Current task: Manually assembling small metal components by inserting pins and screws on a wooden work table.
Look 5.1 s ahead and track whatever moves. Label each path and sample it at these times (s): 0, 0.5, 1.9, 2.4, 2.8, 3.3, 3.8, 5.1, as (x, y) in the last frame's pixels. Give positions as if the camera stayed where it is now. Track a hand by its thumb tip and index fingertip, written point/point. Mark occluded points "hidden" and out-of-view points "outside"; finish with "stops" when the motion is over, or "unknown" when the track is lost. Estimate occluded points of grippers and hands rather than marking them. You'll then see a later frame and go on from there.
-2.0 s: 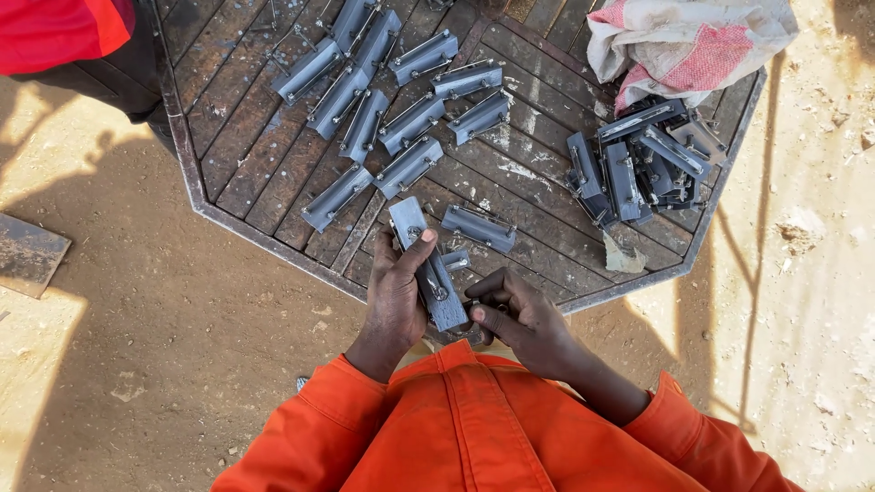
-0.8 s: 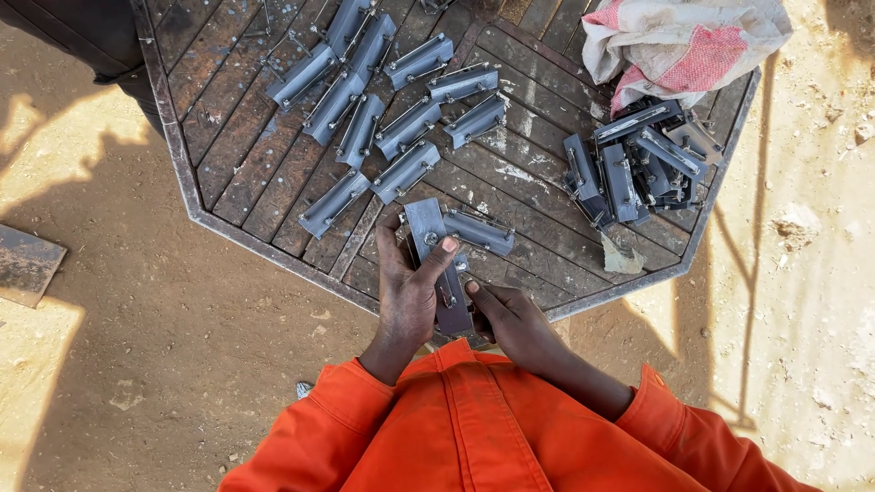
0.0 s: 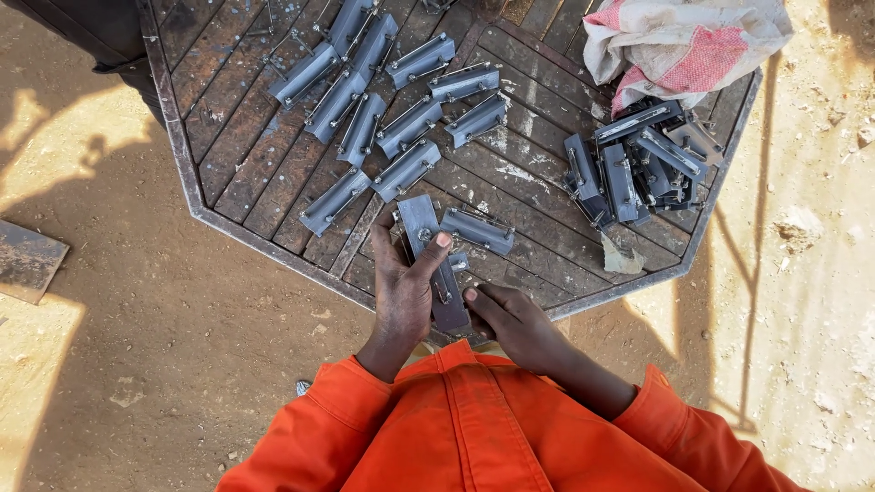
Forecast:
grey metal bracket with bolts: (433, 262) (432, 265) (438, 266) (437, 263) (431, 264) (443, 277) (451, 282) (456, 284)
small metal socket wrench: (473, 312) (471, 308) (476, 309) (477, 306) (477, 308) (512, 263) (486, 256) (496, 265)
left hand: (441, 225)/(398, 200) (441, 231)/(406, 207) (442, 238)/(418, 213) (444, 233)/(416, 208) (431, 231)/(417, 215) (441, 243)/(450, 233) (467, 246)/(478, 234) (471, 254)/(471, 225)
right hand: (471, 288)/(470, 324) (472, 296)/(473, 313) (477, 281)/(497, 334) (497, 260)/(497, 320) (516, 270)/(483, 310) (512, 269)/(497, 248) (493, 263)/(489, 240) (513, 231)/(511, 298)

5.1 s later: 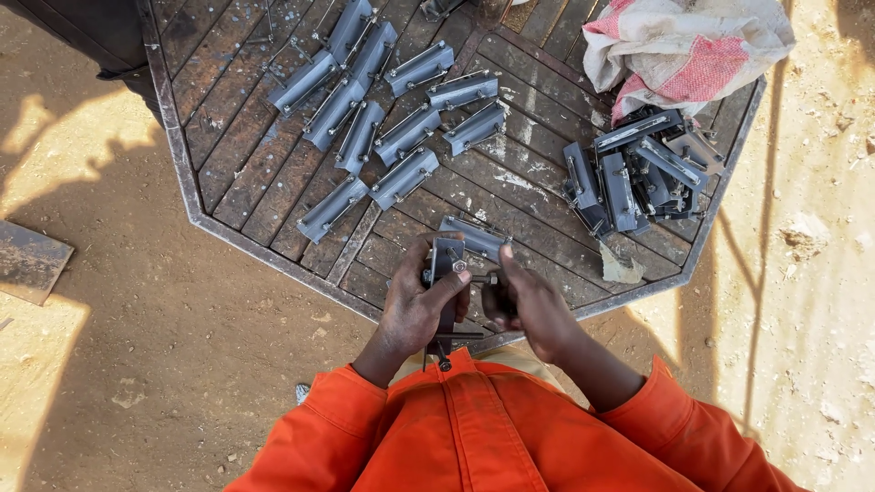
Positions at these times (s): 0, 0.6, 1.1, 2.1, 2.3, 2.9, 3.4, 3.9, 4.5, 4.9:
grey metal bracket with bolts: (447, 298) (444, 298) (446, 297) (444, 300) (440, 295) (417, 285) (428, 284) (435, 276) (449, 269) (455, 271)
small metal socket wrench: (488, 279) (482, 268) (487, 276) (485, 282) (483, 269) (454, 304) (463, 304) (468, 293) (477, 294) (481, 294)
left hand: (462, 268)/(463, 238) (460, 263)/(461, 239) (465, 268)/(461, 254) (462, 269)/(461, 250) (453, 259)/(452, 236) (419, 237)/(412, 235) (431, 235)/(418, 227) (434, 229)/(421, 221) (455, 225)/(441, 211) (461, 224)/(445, 204)
right hand: (505, 245)/(503, 312) (479, 280)/(482, 268) (492, 258)/(492, 293) (478, 285)/(484, 288) (506, 242)/(484, 294) (475, 294)/(477, 298) (470, 311)/(465, 301) (487, 294)/(471, 286) (499, 290)/(481, 293) (494, 268)/(500, 315)

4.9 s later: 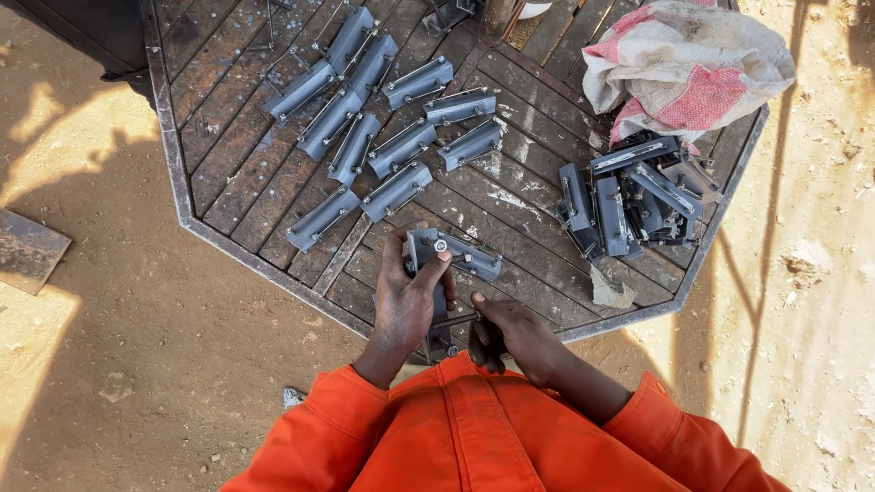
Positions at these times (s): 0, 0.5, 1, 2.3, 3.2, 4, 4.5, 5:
grey metal bracket with bolts: (433, 295) (429, 299) (440, 306) (468, 306) (491, 306) (519, 280) (520, 275) (539, 276)
small metal socket wrench: (461, 318) (460, 320) (468, 331) (500, 327) (515, 327) (545, 307) (542, 303) (557, 296)
left hand: (441, 249)/(428, 226) (431, 249)/(420, 242) (445, 257)/(433, 243) (474, 257)/(464, 253) (497, 255)/(481, 258) (530, 241)/(513, 223) (532, 242)/(520, 233) (541, 235)/(527, 231)
right hand: (475, 293)/(478, 342) (475, 324)/(470, 320) (490, 300)/(472, 338) (513, 327)/(512, 320) (534, 306)/(539, 345) (550, 281)/(571, 327) (550, 284)/(566, 317) (572, 282)/(580, 299)

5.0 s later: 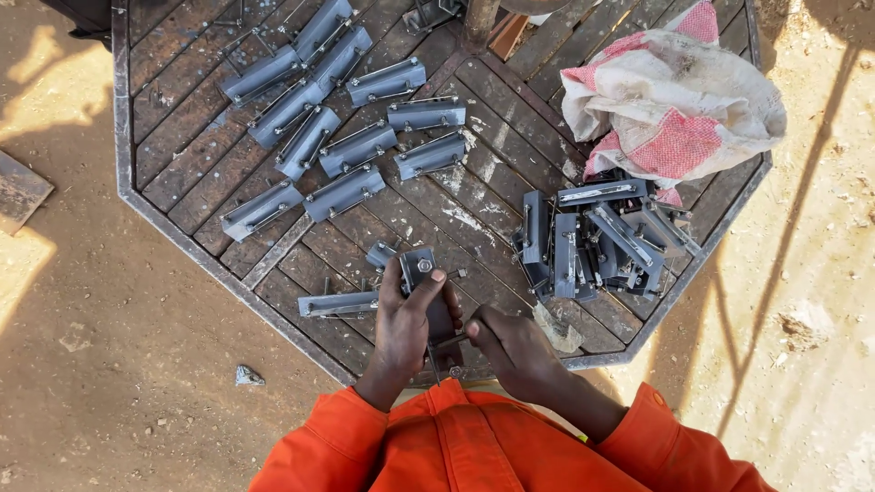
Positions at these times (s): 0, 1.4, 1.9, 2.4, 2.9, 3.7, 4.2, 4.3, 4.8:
grey metal bracket with bolts: (435, 314) (555, 178) (552, 199) stops
grey metal bracket with bolts: (395, 267) (395, 267) (395, 267) (393, 270) (392, 271) (390, 272) (408, 278) (407, 283) (424, 301)
left hand: (439, 271)/(432, 263) (457, 270)/(434, 254) (445, 320)/(451, 323) (404, 342)/(413, 347) (368, 353)/(380, 358) (341, 362)/(351, 370) (285, 299)/(286, 300) (265, 274)/(252, 262) (275, 228)/(262, 196)
right hand: (473, 326)/(484, 344) (550, 196)/(566, 161) (501, 221)/(509, 196) (408, 283)/(417, 263) (412, 279)/(421, 263) (409, 288)/(414, 258) (427, 298)/(439, 268) (427, 303)/(440, 275) (437, 330)/(453, 305)

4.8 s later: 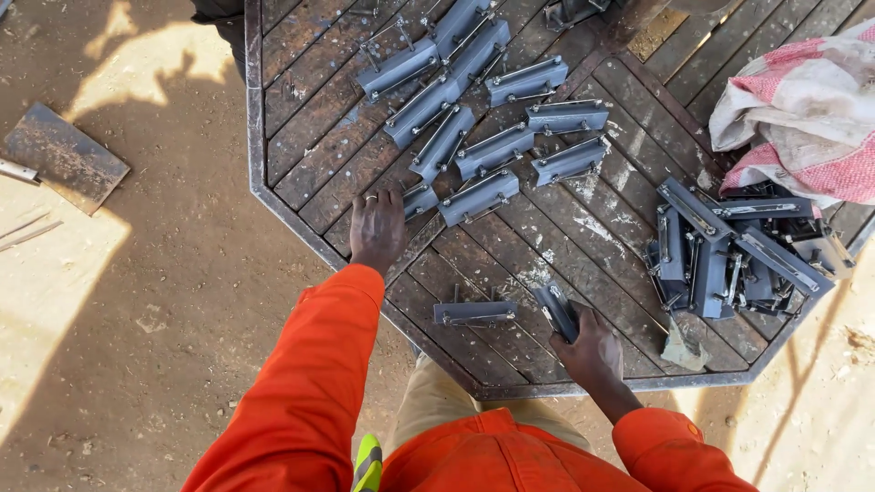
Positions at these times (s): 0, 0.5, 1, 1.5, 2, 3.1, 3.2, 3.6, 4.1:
grey metal bracket with bolts: (558, 312) (549, 300) (548, 299) (547, 298) (546, 300) (570, 306) (569, 291) (558, 290) (560, 290)
grey metal bracket with bolts: (474, 313) (474, 313) (474, 313) (474, 313) (474, 313) (465, 306) (465, 301) (466, 300) (456, 299)
grey metal bracket with bolts: (403, 208) (365, 197) (339, 201) stops
left hand: (402, 229)/(390, 195) (362, 218)/(347, 196) (354, 222)/(321, 187) (405, 305)/(376, 270) (418, 331)/(400, 313) (486, 319)/(457, 309) (485, 316)/(459, 307) (484, 326)/(454, 296) (449, 291)/(447, 294)
right hand: (559, 339)/(573, 314) (548, 328)/(565, 303) (547, 329)/(565, 303) (544, 332)/(559, 307) (538, 327)/(553, 302) (562, 321)/(578, 297) (555, 313)/(571, 291) (562, 314)/(572, 282) (579, 319)/(593, 294)

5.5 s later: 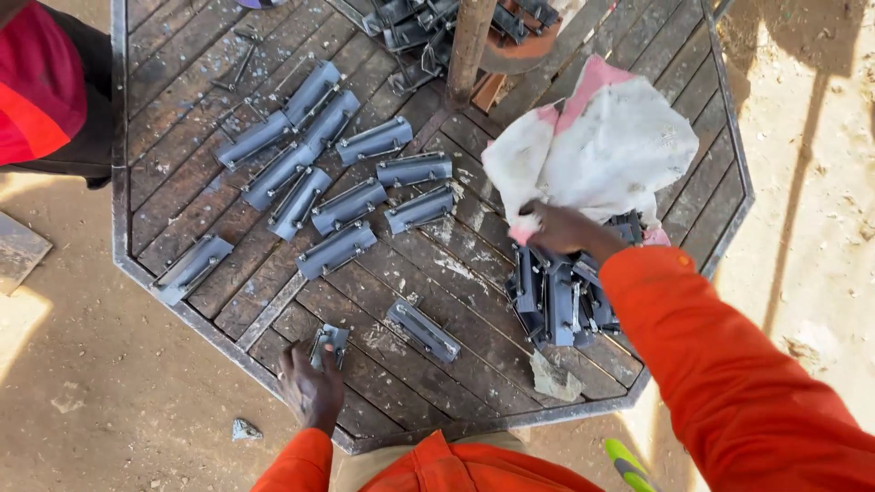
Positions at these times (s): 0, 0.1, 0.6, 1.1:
left hand: (327, 345)/(312, 347) (349, 353)/(316, 335) (355, 363)/(307, 331) (348, 374)/(310, 332)
right hand: (531, 242)/(522, 215) (523, 241)/(521, 210) (486, 289)/(515, 249) (477, 374)/(497, 345)

